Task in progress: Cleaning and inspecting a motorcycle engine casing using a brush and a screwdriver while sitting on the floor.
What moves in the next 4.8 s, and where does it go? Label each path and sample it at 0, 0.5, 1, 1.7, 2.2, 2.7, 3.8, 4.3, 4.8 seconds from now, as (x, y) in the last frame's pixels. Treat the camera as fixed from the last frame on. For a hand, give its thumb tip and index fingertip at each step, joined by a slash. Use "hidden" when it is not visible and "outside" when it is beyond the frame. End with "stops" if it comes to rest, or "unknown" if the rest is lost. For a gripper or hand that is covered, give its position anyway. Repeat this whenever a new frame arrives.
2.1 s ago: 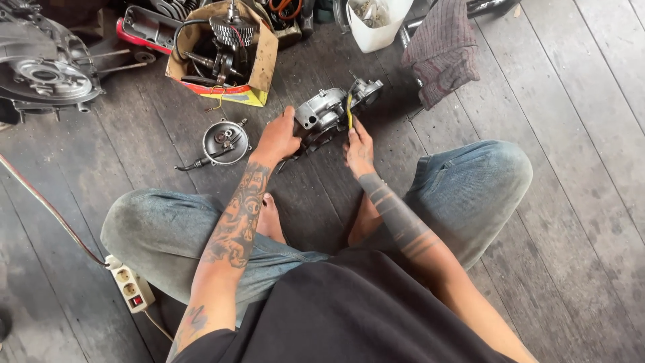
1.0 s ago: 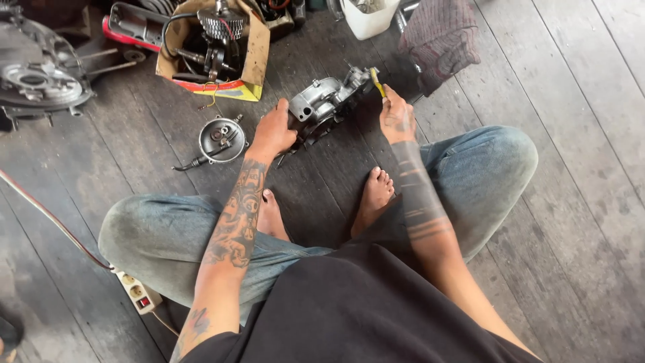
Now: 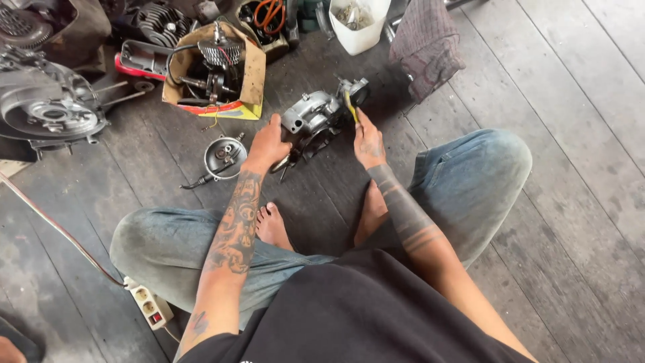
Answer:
yellow-handled brush: (351, 107) (342, 97) (339, 96) (331, 105) (326, 112) (316, 112) (335, 102) stops
left hand: (289, 145)/(278, 129) (293, 151)/(282, 128) (298, 157)/(288, 135) (298, 151)/(288, 131) stops
right hand: (360, 125)/(358, 108) (352, 107)/(349, 100) (349, 97)/(345, 94) (343, 124)/(335, 114) (346, 127)/(333, 124) (335, 130)/(325, 121) (346, 121)/(341, 105) (341, 136)/(349, 112) (339, 138)/(346, 111)

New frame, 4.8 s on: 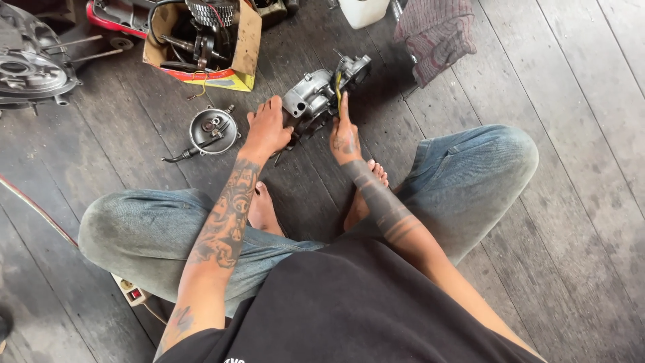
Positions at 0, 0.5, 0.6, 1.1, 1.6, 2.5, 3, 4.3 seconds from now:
yellow-handled brush: (339, 90) (344, 93) (343, 92) (336, 103) (346, 124) (341, 144) stops
right hand: (336, 122)/(346, 93) (351, 111)/(348, 91) (352, 113)/(349, 91) (349, 121)/(343, 103) (363, 127)/(357, 122) (358, 147)/(353, 146) (421, 94)/(422, 86) (342, 106)/(342, 109)

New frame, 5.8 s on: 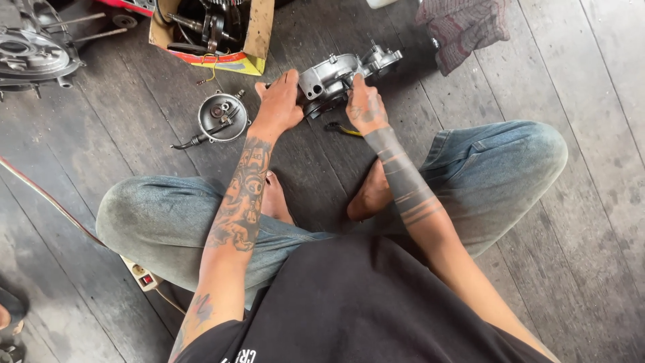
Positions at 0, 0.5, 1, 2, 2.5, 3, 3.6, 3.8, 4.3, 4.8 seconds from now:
large brown-handled screwdriver: (348, 89) (350, 87) (346, 87) (352, 86) (349, 84) (345, 84) (347, 81) (344, 87) (351, 81) (380, 116)
right hand: (354, 70)/(346, 90) (353, 90)/(354, 90) (348, 95)/(352, 85) (351, 87)/(355, 83) (351, 86)/(354, 88) (347, 84)/(351, 87) (352, 89)/(353, 77) (338, 93)/(346, 92) (354, 76)/(356, 81) (342, 85)/(349, 81)

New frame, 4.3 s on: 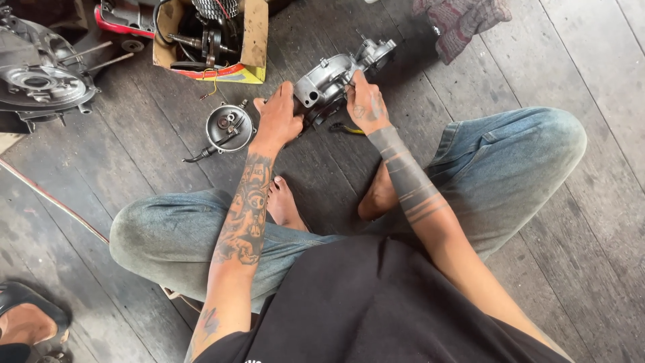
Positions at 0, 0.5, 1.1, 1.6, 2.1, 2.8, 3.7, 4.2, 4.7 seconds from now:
large brown-handled screwdriver: (349, 86) (384, 117) (385, 118) (344, 87) (380, 116) (344, 86) (388, 119) (385, 128) (383, 126)
right hand: (351, 81)/(353, 85) (343, 89)/(350, 85) (346, 94)/(353, 92) (347, 94)/(349, 81) (342, 89)/(350, 88) (343, 85)/(349, 85) (350, 78)/(347, 84) (345, 92)/(346, 86) (346, 79)/(347, 91)

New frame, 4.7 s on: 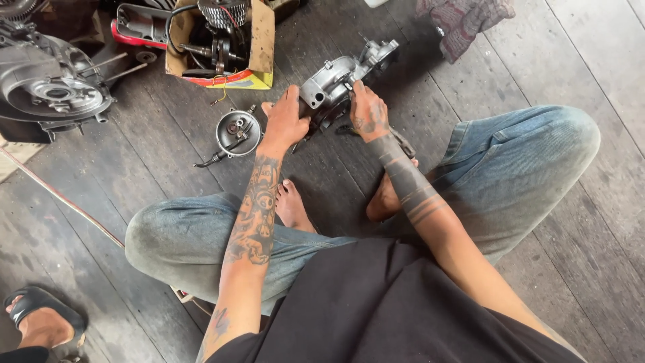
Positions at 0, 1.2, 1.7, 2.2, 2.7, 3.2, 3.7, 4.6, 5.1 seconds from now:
large brown-handled screwdriver: (388, 128) (393, 124) (402, 122) (401, 119) (398, 120) (386, 120) (394, 122) (390, 121) (353, 89)
right hand: (350, 83)/(351, 95) (358, 89)/(362, 94) (356, 99)/(358, 99) (354, 96)/(356, 96) (351, 95)/(356, 94) (348, 93)/(351, 93) (345, 94)/(352, 91) (349, 90)/(355, 90) (353, 87)/(358, 89)

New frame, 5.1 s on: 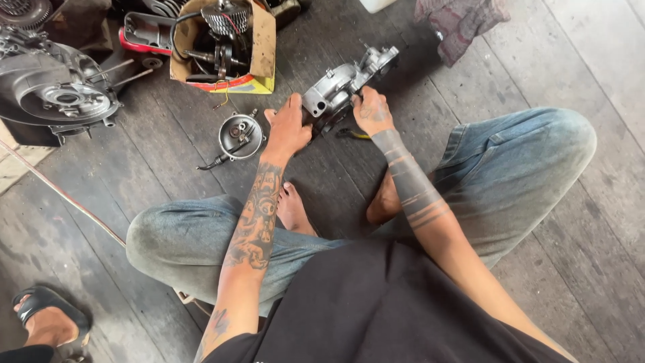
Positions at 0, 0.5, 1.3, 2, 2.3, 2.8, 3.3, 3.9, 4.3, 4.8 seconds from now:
large brown-handled screwdriver: (356, 98) (351, 98) (350, 100) (388, 139) (389, 133) (351, 99) (387, 137) (395, 129) (392, 135) (405, 115)
right hand: (356, 95)/(361, 97) (352, 97)/(355, 100) (347, 98)/(349, 96) (348, 96)/(353, 98) (349, 97)/(352, 104) (348, 102)/(354, 88) (337, 110)/(340, 107) (347, 110)/(349, 107) (352, 103)/(355, 106) (349, 110)/(356, 113)

